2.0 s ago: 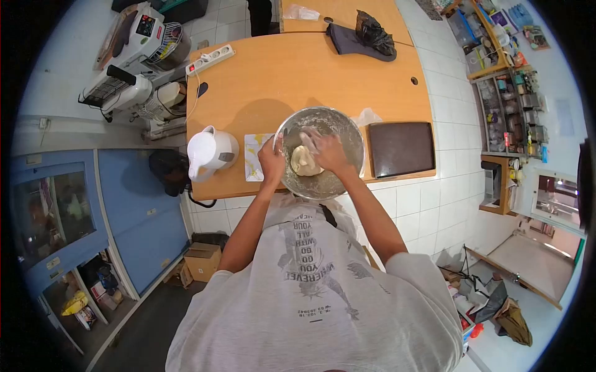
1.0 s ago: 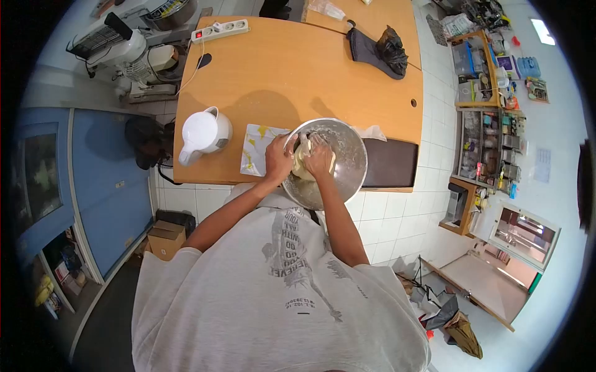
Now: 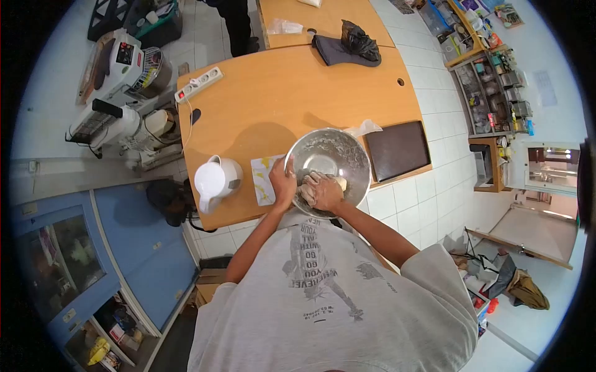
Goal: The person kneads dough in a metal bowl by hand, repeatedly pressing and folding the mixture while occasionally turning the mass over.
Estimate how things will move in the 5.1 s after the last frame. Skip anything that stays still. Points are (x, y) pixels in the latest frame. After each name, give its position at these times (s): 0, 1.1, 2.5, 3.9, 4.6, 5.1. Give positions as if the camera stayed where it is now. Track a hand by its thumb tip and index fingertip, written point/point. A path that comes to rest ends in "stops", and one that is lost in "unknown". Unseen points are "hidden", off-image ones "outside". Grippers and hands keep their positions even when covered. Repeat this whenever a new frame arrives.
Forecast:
pale dough ball: (323, 189) (321, 185) (315, 178) stops
right hand: (303, 191)/(306, 185) (307, 172)/(310, 162) (309, 152)/(316, 149) (350, 130)/(304, 146) (302, 170)/(299, 157) (297, 156)/(302, 149)

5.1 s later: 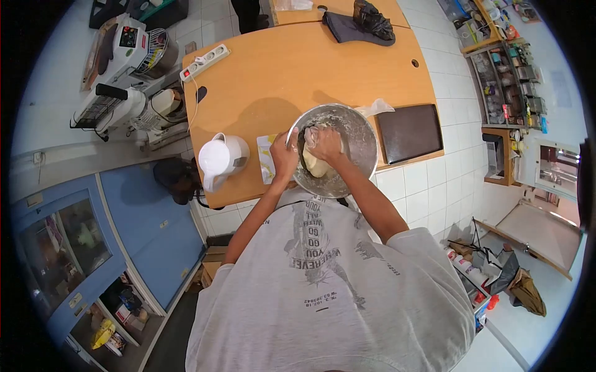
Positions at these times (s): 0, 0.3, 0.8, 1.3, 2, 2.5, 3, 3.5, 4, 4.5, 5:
right hand: (304, 134)/(310, 127) (310, 153)/(312, 137) (359, 116)/(323, 118) (338, 109)/(306, 124) (333, 110)/(305, 129) (301, 140)/(306, 136) (305, 138)/(308, 131) (332, 126)/(313, 126) (320, 130)/(313, 122) (309, 144)/(306, 134) (307, 157)/(314, 153)

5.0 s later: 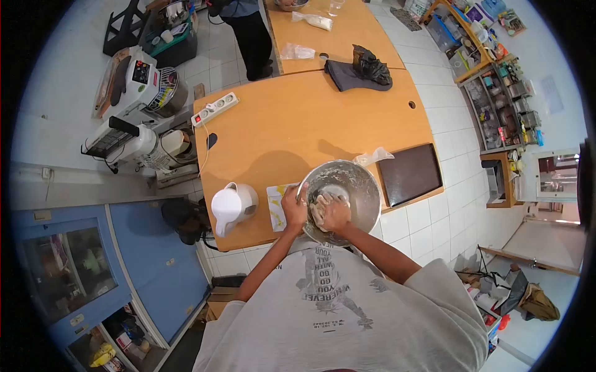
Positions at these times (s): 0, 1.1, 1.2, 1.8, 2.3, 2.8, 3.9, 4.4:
right hand: (315, 207)/(321, 202) (330, 193)/(327, 185) (323, 197)/(320, 187) (314, 181)/(318, 190) (346, 177)/(342, 177) (318, 179)/(325, 179) (310, 195)/(317, 188) (306, 190)/(312, 186)

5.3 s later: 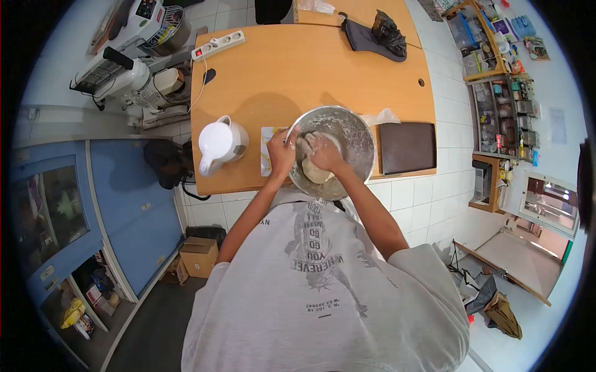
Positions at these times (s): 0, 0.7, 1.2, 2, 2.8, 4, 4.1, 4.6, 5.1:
right hand: (304, 146)/(305, 136) (305, 135)/(309, 143) (322, 134)/(322, 134) (313, 129)/(318, 133) (316, 136)/(314, 129) (302, 159)/(308, 149) (301, 151)/(307, 145) (341, 115)/(313, 129) (339, 120)/(300, 134)

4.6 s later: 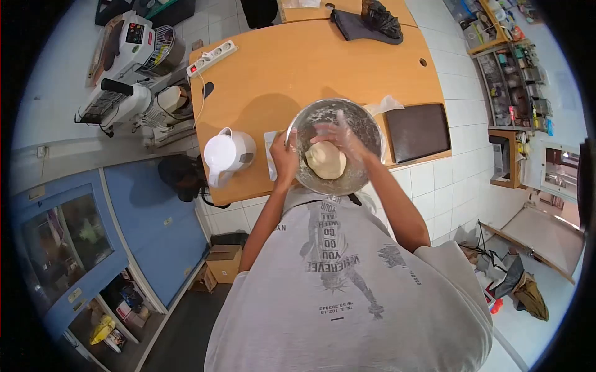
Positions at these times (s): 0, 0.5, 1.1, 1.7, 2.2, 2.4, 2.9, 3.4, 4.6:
right hand: (339, 110)/(314, 127) (337, 115)/(301, 135) (302, 141)/(310, 130) (328, 125)/(314, 121) (356, 110)/(309, 108) (318, 141)/(301, 130) (307, 153)/(308, 135) (303, 148)/(310, 139) (360, 110)/(316, 110)

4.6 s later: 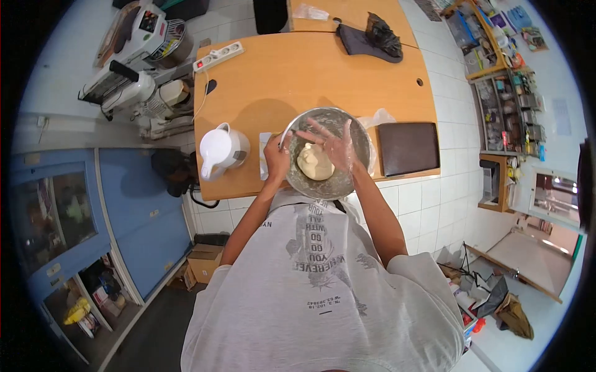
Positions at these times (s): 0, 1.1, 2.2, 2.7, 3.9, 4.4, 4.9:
right hand: (354, 118)/(312, 115) (297, 158)/(302, 143) (317, 157)/(316, 150) (303, 182)/(300, 165) (303, 182)/(308, 157) (293, 179)/(299, 153) (312, 158)/(314, 128)

